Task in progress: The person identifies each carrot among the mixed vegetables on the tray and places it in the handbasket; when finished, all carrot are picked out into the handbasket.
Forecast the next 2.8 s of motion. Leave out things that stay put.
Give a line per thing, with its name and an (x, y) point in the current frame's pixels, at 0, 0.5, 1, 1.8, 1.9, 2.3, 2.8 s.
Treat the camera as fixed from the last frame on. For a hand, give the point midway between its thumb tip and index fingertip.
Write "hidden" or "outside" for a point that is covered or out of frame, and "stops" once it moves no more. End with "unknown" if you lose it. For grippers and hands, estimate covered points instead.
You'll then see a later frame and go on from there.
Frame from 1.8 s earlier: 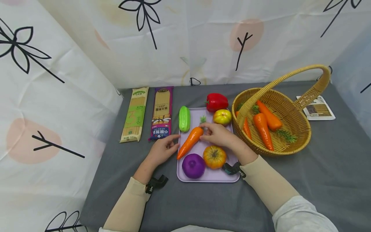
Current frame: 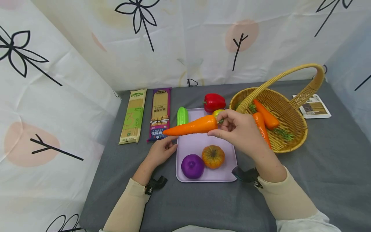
long orange carrot: (194, 127) (219, 117) (256, 109) (313, 107) (313, 107) (296, 103) (283, 107)
right hand: (213, 130) (245, 123) (285, 115) (345, 115) (344, 114) (320, 109) (302, 111)

